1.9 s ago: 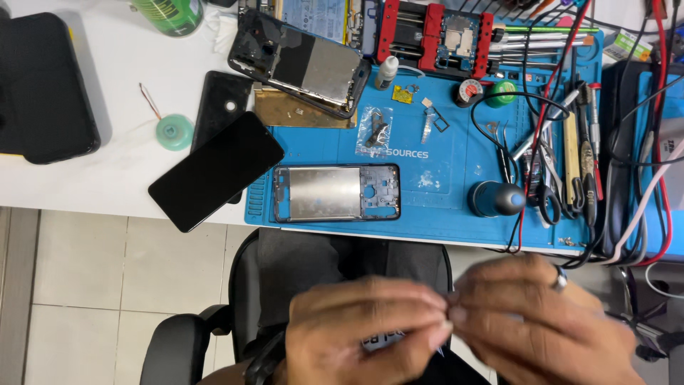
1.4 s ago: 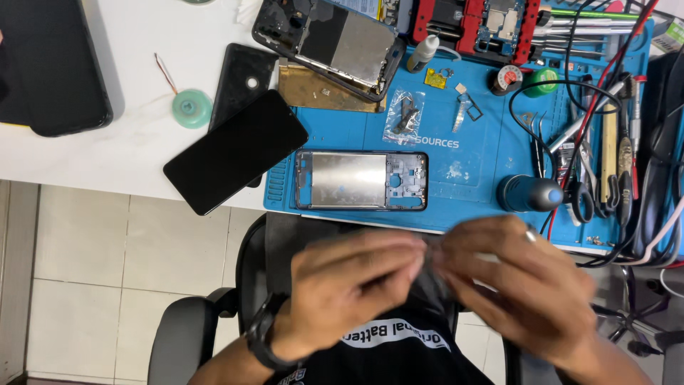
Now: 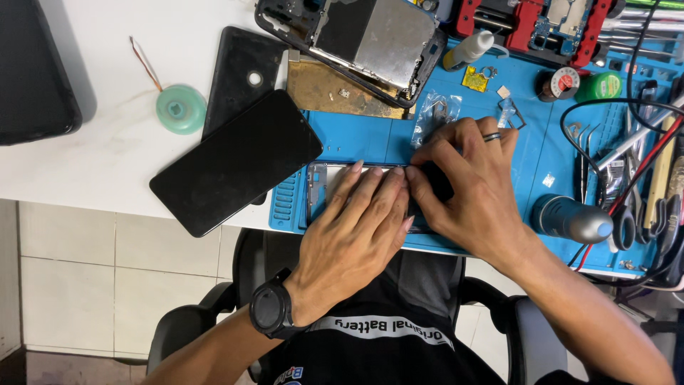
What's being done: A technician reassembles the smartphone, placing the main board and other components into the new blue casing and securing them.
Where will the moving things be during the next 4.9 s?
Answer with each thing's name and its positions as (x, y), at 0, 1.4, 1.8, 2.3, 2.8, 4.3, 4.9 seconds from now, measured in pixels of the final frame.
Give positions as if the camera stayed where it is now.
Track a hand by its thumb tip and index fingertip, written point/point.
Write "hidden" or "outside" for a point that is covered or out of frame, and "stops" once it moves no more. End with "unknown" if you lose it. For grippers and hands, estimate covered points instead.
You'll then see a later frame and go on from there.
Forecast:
silver precision knife: (635, 138) (635, 138) (635, 138) (635, 138) (635, 138) hidden (496, 209)
left hand: (413, 218)/(408, 184) (412, 222)/(410, 185) (413, 223)/(409, 186) (415, 227)/(410, 188) (412, 218)/(410, 191) (402, 167)/(398, 158) (400, 176)/(399, 180)
right hand: (410, 168)/(418, 162) (428, 186)/(417, 172) (429, 185)/(416, 171) (432, 190)/(418, 175) (432, 199)/(418, 182) (645, 227)/(647, 216) (479, 223)/(487, 209)

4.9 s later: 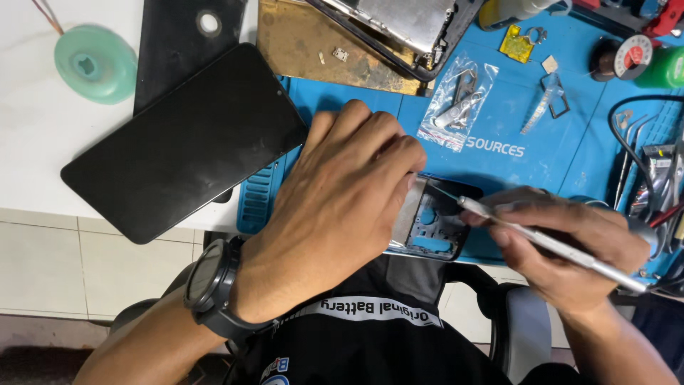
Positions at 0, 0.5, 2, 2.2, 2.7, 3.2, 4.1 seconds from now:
silver precision knife: (540, 238) (539, 253) (539, 223) (538, 229) (530, 226) (538, 229) (534, 219)
right hand: (495, 232)/(505, 214) (496, 235)/(486, 213) (495, 199)/(481, 191) (492, 205)/(485, 197) (489, 204)/(485, 196) (496, 201)/(483, 193) (490, 196)/(483, 189)

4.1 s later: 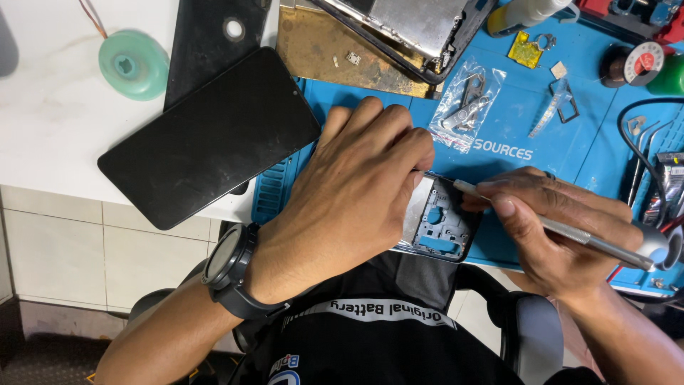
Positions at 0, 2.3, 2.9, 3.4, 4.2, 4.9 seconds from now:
silver precision knife: (542, 220) hidden outside stops
left hand: (411, 170)/(411, 179) (390, 251)/(399, 244) (394, 254)/(397, 246) (389, 250)/(396, 255) (392, 255)/(389, 249) (388, 253)/(390, 254)
right hand: (498, 197)/(492, 190) (625, 275)/(618, 263) (430, 259)/(410, 241) (425, 255)/(405, 243) (410, 248)/(415, 238) (414, 258)/(406, 243)

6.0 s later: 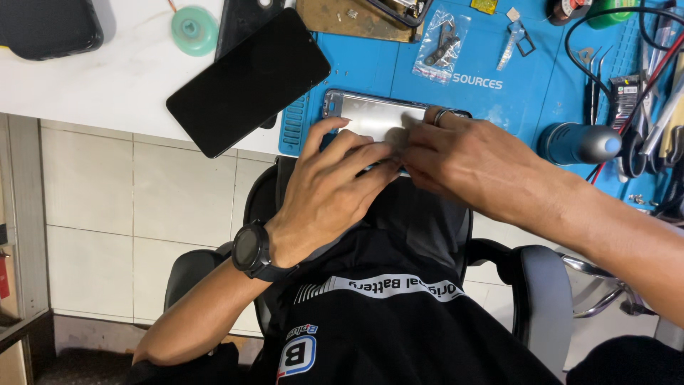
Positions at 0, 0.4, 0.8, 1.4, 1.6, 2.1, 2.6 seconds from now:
left hand: (395, 167)/(395, 164) (393, 166)/(390, 166) (390, 165)/(388, 169) (386, 164)/(393, 166) (371, 169)/(402, 168) (387, 166)/(407, 173) (388, 164)/(411, 170)
right hand: (410, 175)/(414, 164) (415, 168)/(416, 160) (418, 174)/(422, 172) (424, 184)/(413, 172) (428, 185)/(416, 165) (430, 177)/(423, 167) (430, 178)/(430, 166)

